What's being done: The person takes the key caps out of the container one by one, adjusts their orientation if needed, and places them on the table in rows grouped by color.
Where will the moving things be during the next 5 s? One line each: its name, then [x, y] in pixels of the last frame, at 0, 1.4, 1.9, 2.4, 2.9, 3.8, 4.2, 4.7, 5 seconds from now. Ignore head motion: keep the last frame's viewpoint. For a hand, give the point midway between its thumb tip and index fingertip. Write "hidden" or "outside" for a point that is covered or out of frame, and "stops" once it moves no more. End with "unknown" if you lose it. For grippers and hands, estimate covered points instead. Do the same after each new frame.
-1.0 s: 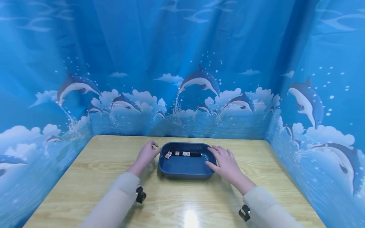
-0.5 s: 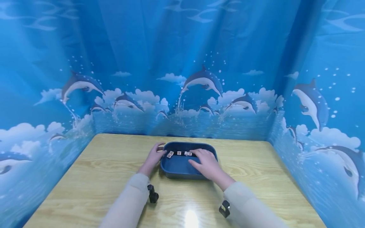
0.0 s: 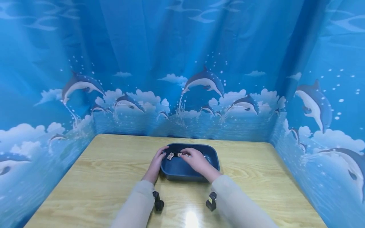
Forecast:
black key cap: hidden hidden hidden hidden hidden [205, 179] [207, 186] [209, 190] [210, 190]
right hand: [180, 153] [191, 157] [196, 164] [195, 165] [197, 165] [205, 180] [206, 188] [207, 191] [209, 192]

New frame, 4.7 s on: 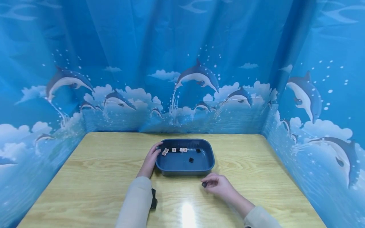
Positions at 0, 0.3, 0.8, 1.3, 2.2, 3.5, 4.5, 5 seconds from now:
black key cap: [191, 160] [191, 160] [191, 160] [191, 160] [191, 160] [192, 161] [201, 159] [210, 166]
left hand: [161, 146] [161, 146] [160, 145] [159, 144] [159, 144] [159, 144] [161, 156] [161, 157]
right hand: [203, 186] [204, 186] [203, 188] [204, 187] [192, 161] [191, 165] [199, 160] [208, 167]

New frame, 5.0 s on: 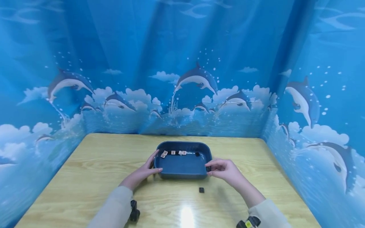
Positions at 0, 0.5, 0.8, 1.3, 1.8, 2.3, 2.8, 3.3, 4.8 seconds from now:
black key cap: [208, 169] [213, 178] [214, 181] [209, 187] [207, 189] stops
right hand: [206, 169] [211, 178] [213, 181] [208, 189] [207, 192] [206, 192] [206, 192] [207, 188] [197, 156]

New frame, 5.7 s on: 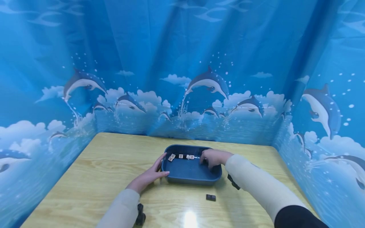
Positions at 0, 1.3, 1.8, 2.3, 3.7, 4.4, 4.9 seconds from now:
black key cap: [205, 160] [209, 166] [215, 171] [224, 179] [219, 197] stops
right hand: [204, 166] [207, 167] [213, 172] [221, 180] [218, 198] stops

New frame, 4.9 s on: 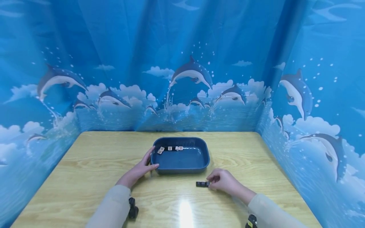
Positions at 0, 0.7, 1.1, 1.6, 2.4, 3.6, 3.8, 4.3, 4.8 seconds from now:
black key cap: [174, 148] [174, 148] [174, 148] [174, 148] hidden hidden hidden [193, 158] [199, 157]
right hand: [208, 184] [196, 161] [182, 151] [174, 149] [174, 155] [184, 161] [186, 161] [190, 161] [196, 159]

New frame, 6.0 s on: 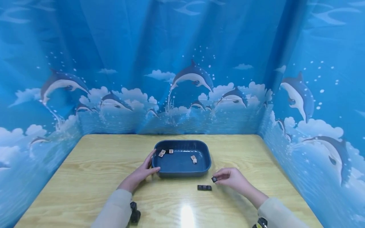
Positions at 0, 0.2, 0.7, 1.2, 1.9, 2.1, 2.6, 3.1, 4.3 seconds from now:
black key cap: [214, 179] [214, 181] [215, 187] stops
right hand: [214, 180] [215, 183] [214, 189] [214, 189] [213, 190] [213, 190] [214, 182] [204, 169] [175, 154]

